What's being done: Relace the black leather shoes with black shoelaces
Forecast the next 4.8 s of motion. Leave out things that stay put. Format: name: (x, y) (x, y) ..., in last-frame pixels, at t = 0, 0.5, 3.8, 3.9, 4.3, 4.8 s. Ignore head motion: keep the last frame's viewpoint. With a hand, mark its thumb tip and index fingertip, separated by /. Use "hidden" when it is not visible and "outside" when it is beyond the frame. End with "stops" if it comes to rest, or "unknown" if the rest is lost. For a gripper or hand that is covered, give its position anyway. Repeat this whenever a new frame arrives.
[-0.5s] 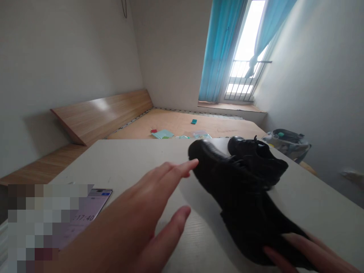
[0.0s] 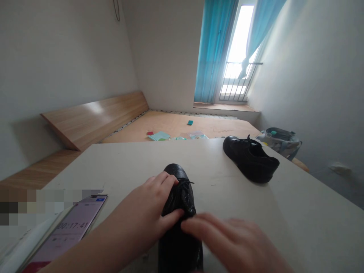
black leather shoe: (181, 224) (196, 214) (194, 191) (194, 190) (195, 197) (194, 204)
black shoelace: (184, 193) (197, 180) (193, 181) (194, 180) (201, 174) (196, 170)
left hand: (178, 208)/(180, 187) (194, 202)/(196, 187) unknown
right hand: (187, 254)/(182, 231) (202, 183)/(206, 191) (205, 181)/(201, 185) (205, 180)/(201, 184) (207, 159)/(217, 180) (194, 188)/(204, 199)

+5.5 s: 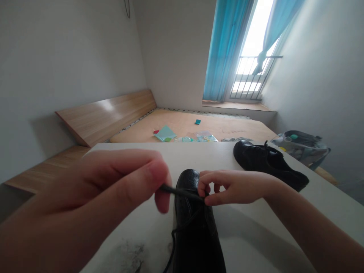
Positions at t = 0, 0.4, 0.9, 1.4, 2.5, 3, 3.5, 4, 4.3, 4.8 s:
black leather shoe: (196, 227) (195, 229) (196, 229) (195, 232) (192, 231) (193, 233) (192, 234) (194, 251) (202, 248) (198, 241)
black shoelace: (188, 196) (194, 188) (205, 210) (188, 191) (209, 149) (208, 171) (205, 160) (204, 179) (221, 184) (231, 211)
left hand: (166, 165)/(154, 210) (185, 190)/(189, 185) (187, 192)/(189, 197) (184, 167)/(184, 188) (184, 170)/(172, 188) (188, 188)/(184, 202) (194, 190)/(184, 214) (201, 198)/(209, 200) (190, 219)/(200, 229) (187, 212)/(192, 212)
right hand: (204, 199)/(204, 200) (202, 174)/(218, 191) (220, 211)/(231, 230) (197, 189)/(203, 189) (216, 150)/(231, 160) (215, 169)/(220, 174) (206, 156)/(216, 166) (195, 182)/(187, 172) (217, 183)/(215, 182) (206, 223)/(215, 234)

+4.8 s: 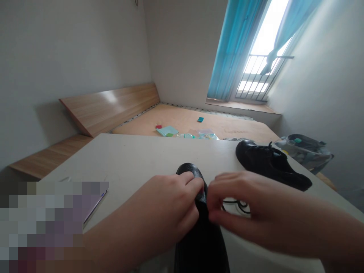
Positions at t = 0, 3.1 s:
left hand: (192, 203)/(196, 204) (201, 234)/(199, 227)
right hand: (212, 214)/(220, 225) (241, 140)/(232, 142)

